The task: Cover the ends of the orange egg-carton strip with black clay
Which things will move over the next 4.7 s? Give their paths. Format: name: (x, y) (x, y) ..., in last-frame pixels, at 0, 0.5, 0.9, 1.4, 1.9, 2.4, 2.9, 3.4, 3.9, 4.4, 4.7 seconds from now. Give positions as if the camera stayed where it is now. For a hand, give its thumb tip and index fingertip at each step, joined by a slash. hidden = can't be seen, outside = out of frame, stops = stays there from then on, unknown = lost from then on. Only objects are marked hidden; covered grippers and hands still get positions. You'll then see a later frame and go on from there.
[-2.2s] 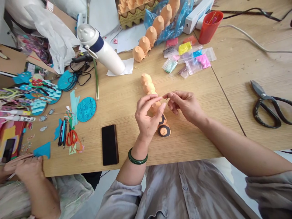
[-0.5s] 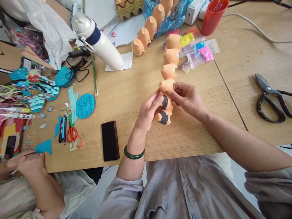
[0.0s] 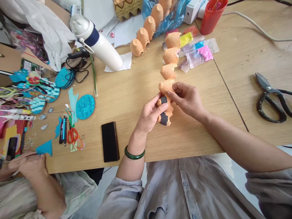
left hand: (170, 103)/(169, 88) (171, 106)/(168, 87) (170, 107)/(165, 85) (169, 107)/(166, 86) (170, 106)/(165, 86) (169, 104)/(166, 84) (168, 103)/(166, 86) (171, 104)/(167, 86) (170, 105)/(165, 84) stops
right hand: (163, 90)/(172, 97) (163, 90)/(169, 94) (164, 90)/(165, 93) (163, 91)/(168, 94) (165, 92)/(166, 94) (165, 91)/(168, 93) (165, 93)/(169, 96) (163, 94)/(167, 96) (167, 89)/(171, 93) (165, 91)/(168, 95) (165, 89)/(170, 94)

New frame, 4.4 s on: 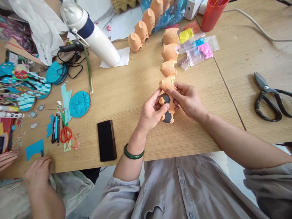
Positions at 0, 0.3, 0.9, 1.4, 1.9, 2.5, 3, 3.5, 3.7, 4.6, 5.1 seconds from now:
orange egg-carton strip with black clay ends: (168, 77) (169, 76) (167, 75) (169, 74) (166, 76) (175, 72) (158, 73) (158, 74) (158, 79) (160, 84) (160, 81)
left hand: (172, 103)/(163, 83) (170, 102)/(163, 83) (165, 97)/(163, 82) (171, 101)/(162, 81) (171, 98)/(168, 83) (166, 97)/(170, 88) (166, 98)/(155, 76) (156, 91)/(156, 81) (162, 100)/(157, 84) (168, 104)/(167, 98) (161, 94)/(166, 91)
right hand: (165, 88)/(168, 93) (165, 86)/(170, 91) (166, 86)/(168, 91) (167, 86)/(168, 92) (165, 91)/(165, 94) (174, 79)/(176, 83) (169, 81)/(167, 92) (165, 98)/(166, 99) (161, 103)/(166, 105) (160, 100)/(168, 109) (166, 92)/(168, 101)

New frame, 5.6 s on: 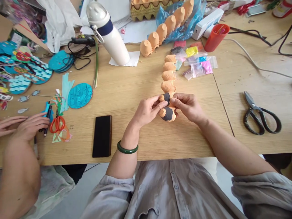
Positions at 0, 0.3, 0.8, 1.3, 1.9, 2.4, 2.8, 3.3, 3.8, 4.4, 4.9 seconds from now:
orange egg-carton strip with black clay ends: (168, 86) (169, 84) (168, 86) (168, 83) (167, 82) (163, 78) (162, 81) (165, 81) (167, 78) (155, 80) (155, 84)
left hand: (169, 102)/(168, 104) (165, 94)/(170, 97) (170, 102)/(168, 98) (169, 98)/(170, 94) (169, 99)/(169, 90) (169, 98)/(164, 83) (169, 96)/(166, 88) (172, 99)/(166, 90) (167, 93)/(170, 97) (165, 94)/(164, 101) (167, 98)/(163, 101)
right hand: (170, 99)/(173, 109) (173, 94)/(173, 103) (170, 98)/(174, 107) (172, 94)/(174, 104) (175, 92)/(178, 102) (177, 91)/(175, 98) (178, 93)/(174, 100) (174, 87)/(171, 98) (180, 89)/(179, 97) (174, 97)/(174, 104) (169, 103)/(170, 108)

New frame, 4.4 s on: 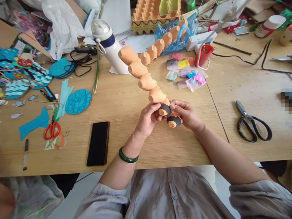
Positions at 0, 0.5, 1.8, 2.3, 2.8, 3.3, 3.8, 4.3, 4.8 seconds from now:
left hand: (162, 103)/(161, 109) (164, 106)/(160, 109) (166, 103)/(163, 105) (165, 104)/(161, 106) (162, 104)/(161, 106) (163, 104)/(161, 107) (164, 105)/(164, 106) (165, 107)/(164, 107) (166, 109)/(164, 109)
right hand: (170, 106)/(170, 112) (165, 111)/(167, 116) (167, 105)/(167, 111) (167, 104)/(164, 108) (168, 108)/(166, 111) (167, 108)/(166, 112) (168, 108)/(169, 113) (167, 109)/(168, 114) (168, 108)/(167, 114)

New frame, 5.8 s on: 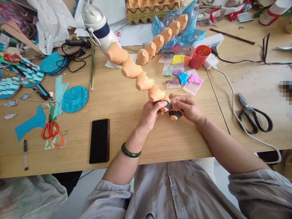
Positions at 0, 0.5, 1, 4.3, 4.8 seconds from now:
orange egg-carton strip with black clay ends: (150, 88) (153, 84) (158, 88) (155, 92) (155, 92)
left hand: (167, 101)/(164, 104) (168, 97)/(162, 103) (167, 97)/(160, 105) (157, 94)/(157, 100) (160, 97)/(161, 103)
right hand: (170, 101)/(170, 109) (180, 96)/(177, 87) (178, 93)/(177, 88) (242, 163)/(244, 170) unknown

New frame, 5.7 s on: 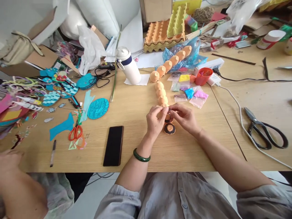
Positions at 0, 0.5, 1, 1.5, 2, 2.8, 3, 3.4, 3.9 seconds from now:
orange egg-carton strip with black clay ends: (164, 104) (164, 104) (164, 105) (166, 105) (160, 96) (153, 99) (153, 99) (154, 99) (155, 98)
left hand: (168, 107)/(167, 113) (162, 106)/(164, 110) (164, 107)/(159, 104) (169, 109)/(167, 111) (169, 108)/(165, 109) (167, 106)/(162, 109) (167, 106)/(162, 108) (169, 107)/(163, 107) (172, 109)/(163, 106)
right hand: (168, 112)/(167, 110) (175, 105)/(174, 113) (170, 109)/(172, 112) (172, 107)/(173, 110) (174, 108)/(175, 110) (172, 113)/(172, 112) stops

